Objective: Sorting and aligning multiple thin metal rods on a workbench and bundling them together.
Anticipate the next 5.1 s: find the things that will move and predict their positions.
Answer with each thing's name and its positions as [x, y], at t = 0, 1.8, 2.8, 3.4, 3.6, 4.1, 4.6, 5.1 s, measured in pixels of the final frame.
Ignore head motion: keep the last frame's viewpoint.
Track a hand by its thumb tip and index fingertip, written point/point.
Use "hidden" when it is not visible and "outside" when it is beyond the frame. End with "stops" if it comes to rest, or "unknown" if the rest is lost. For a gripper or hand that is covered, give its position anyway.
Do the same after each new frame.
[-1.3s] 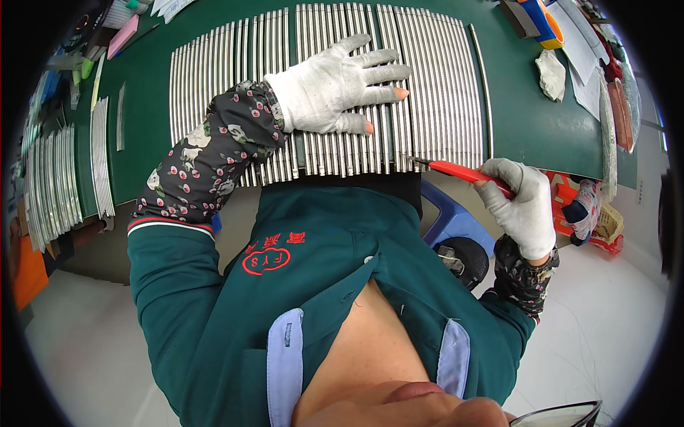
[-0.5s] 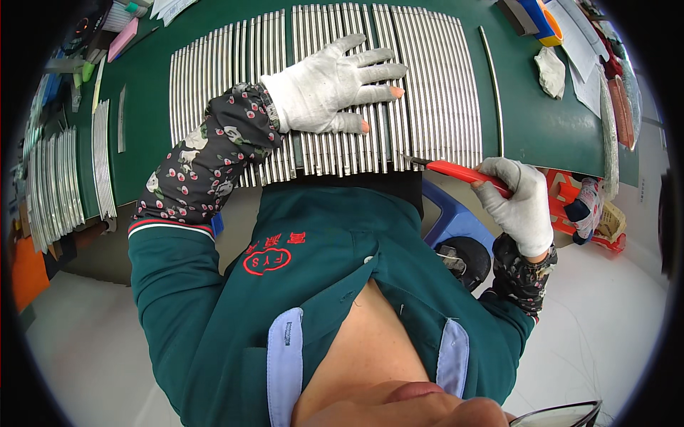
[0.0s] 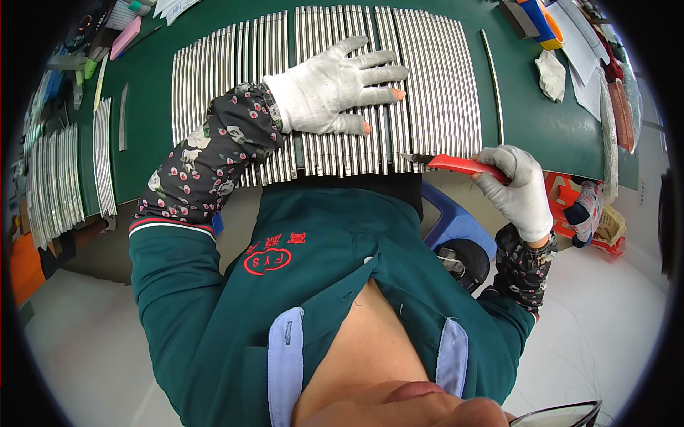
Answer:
red utility knife: [457, 164] [487, 78] [531, 90] stops
large batch of thin metal rods: [329, 94] [338, 93] [373, 89] [373, 86] [371, 84] [381, 81] [377, 83] [376, 85]
left hand: [367, 133]/[400, 91] [412, 128]/[442, 84] [463, 141]/[491, 104] [456, 146]/[484, 103] [451, 145]/[483, 103] [443, 238]/[472, 237] [462, 109]/[490, 88] [467, 108]/[495, 89]
right hand: [477, 174]/[482, 160] [494, 95]/[483, 94] [533, 105]/[519, 100] stops

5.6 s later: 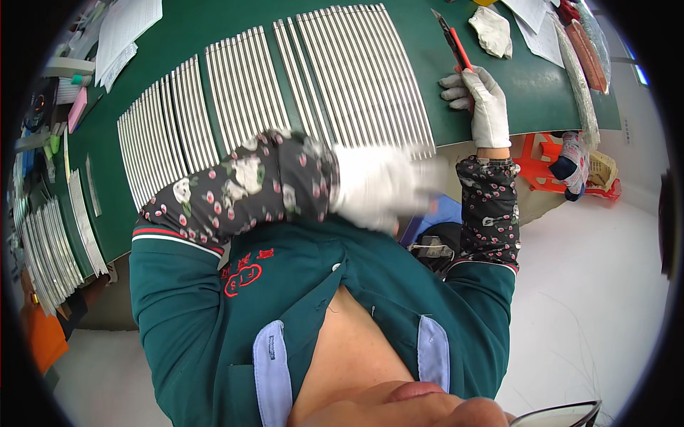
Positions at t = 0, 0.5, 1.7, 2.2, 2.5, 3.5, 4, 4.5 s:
red utility knife: [457, 49] [458, 57] [460, 66] stops
large batch of thin metal rods: [278, 107] [269, 118] [280, 114] [252, 116] [227, 118] [220, 126] [263, 110] [254, 115]
left hand: [395, 217]/[424, 200] [260, 115]/[275, 62] [295, 106]/[310, 53] [282, 106]/[298, 55] [285, 240]/[323, 196] [162, 212]/[137, 160] [156, 199]/[145, 141] [149, 202]/[136, 150]
right hand: [463, 66]/[452, 67] [467, 76]/[474, 63] [399, 110]/[415, 64] [379, 113]/[391, 53] [334, 141]/[329, 66] [361, 136]/[378, 78] [430, 111]/[430, 100] [414, 115]/[417, 105]

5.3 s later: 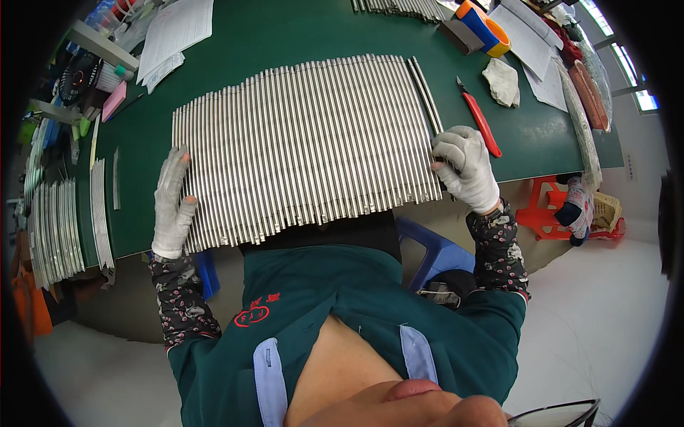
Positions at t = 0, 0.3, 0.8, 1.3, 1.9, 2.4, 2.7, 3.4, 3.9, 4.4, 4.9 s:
large batch of thin metal rods: [308, 147] [301, 147] [296, 148] [288, 151] [281, 156] [281, 166] [274, 155] [262, 156] [269, 154] [269, 154] [254, 159]
right hand: [433, 164]/[438, 153] [427, 164]/[427, 151] [416, 170]/[413, 154] [409, 172]/[398, 153] [390, 175]/[379, 157] [381, 182]/[366, 162] [369, 176]/[354, 154] [349, 175]/[328, 152] [338, 179]/[310, 153] [335, 179]/[308, 154] [320, 184]/[296, 160]

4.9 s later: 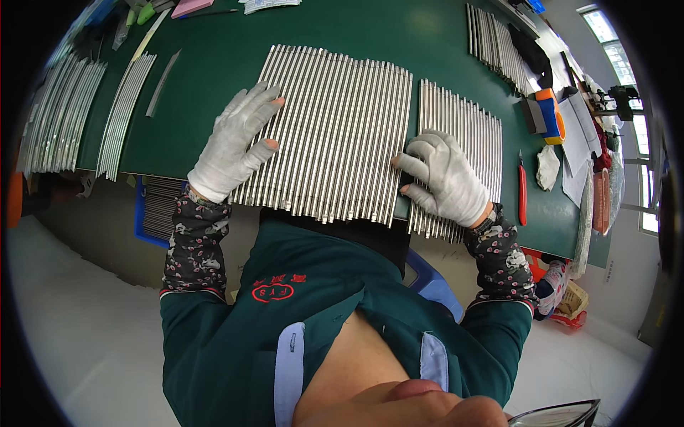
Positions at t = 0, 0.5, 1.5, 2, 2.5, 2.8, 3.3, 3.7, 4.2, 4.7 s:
large batch of thin metal rods: [370, 143] [364, 140] [357, 139] [349, 138] [344, 138] [340, 139] [334, 140] [333, 138] [327, 135] [330, 131]
left hand: [280, 152]/[282, 98] [277, 150]/[282, 96] [277, 152]/[276, 98] [272, 149]/[277, 96] [271, 150]/[274, 94] [265, 149]/[273, 93] [260, 144]/[267, 92] [249, 137]/[260, 88] [245, 130]/[250, 81] [235, 119]/[234, 73]
right hand: [407, 191]/[402, 163] [396, 193]/[391, 163] [363, 190]/[352, 159] [349, 187]/[334, 157] [331, 184]/[316, 155] [320, 181]/[306, 154] [304, 175]/[287, 148] [290, 169]/[277, 142] [272, 159]/[259, 137] [256, 151]/[244, 129]

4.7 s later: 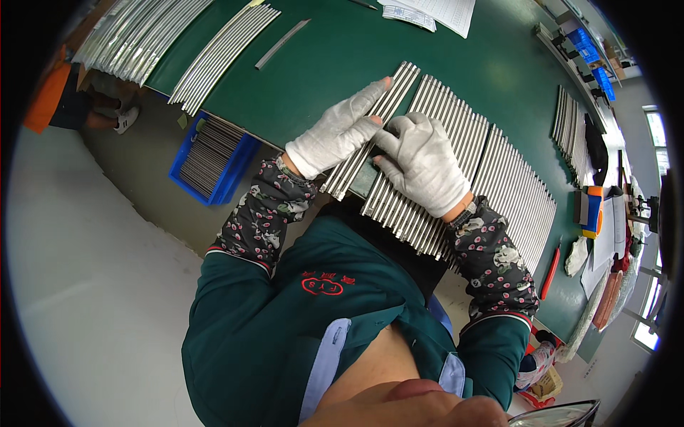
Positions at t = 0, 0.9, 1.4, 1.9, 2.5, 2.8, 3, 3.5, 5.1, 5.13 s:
red utility knife: [550, 270] [550, 270] [550, 270] [550, 270] [551, 252] [557, 238] [550, 217] [547, 194] stops
large batch of thin metal rods: [453, 173] [480, 186] [503, 217] [490, 206] [490, 206] [477, 197] [471, 198] stops
pair of thin metal rods: [366, 128] [285, 63] [299, 72] stops
left hand: [381, 124]/[389, 80] [281, 51]/[287, 32] [287, 38]/[270, 33] [281, 17]/[266, 16] [357, 58]/[359, 36] [467, 216]/[505, 193] [470, 225]/[507, 202] [472, 231]/[506, 207] [473, 239]/[506, 212] [474, 239]/[505, 212]
right hand: [378, 159]/[378, 135] [400, 166]/[400, 145] [475, 228]/[483, 213] [539, 268]/[552, 260] [546, 260]/[554, 260] [552, 248]/[557, 246] [551, 229]/[556, 224] [550, 201]/[553, 198] [556, 199]/[562, 192] [553, 200]/[559, 193]

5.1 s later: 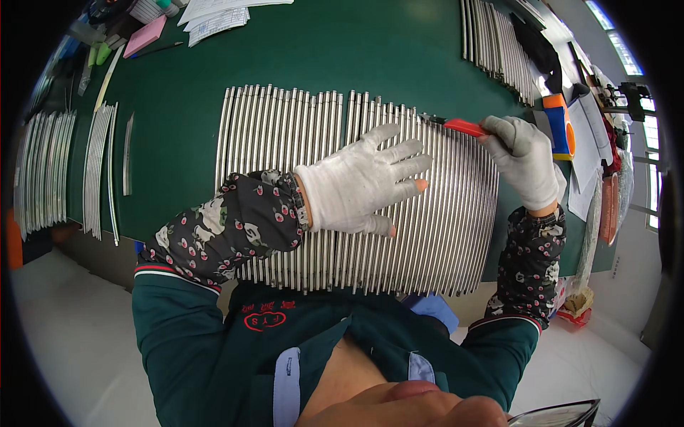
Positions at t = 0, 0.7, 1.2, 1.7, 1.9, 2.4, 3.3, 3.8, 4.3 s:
red utility knife: [464, 127] [464, 126] [463, 131] [503, 146] [516, 177] [462, 125] [465, 114] [541, 124] [521, 177]
left hand: [385, 232]/[417, 181] [389, 233]/[421, 183] [389, 230]/[420, 181] [393, 108]/[393, 61] [414, 158]/[429, 104] [400, 218]/[430, 163] [402, 224]/[434, 168] [398, 220]/[430, 167] [430, 228]/[462, 185]
right hand: [482, 136]/[486, 123] [482, 136]/[486, 123] [482, 139]/[483, 126] [518, 158]/[519, 150] [524, 187]/[524, 182] [474, 133]/[479, 122] [482, 122]/[486, 110] [526, 142]/[529, 139] [508, 184]/[506, 182]

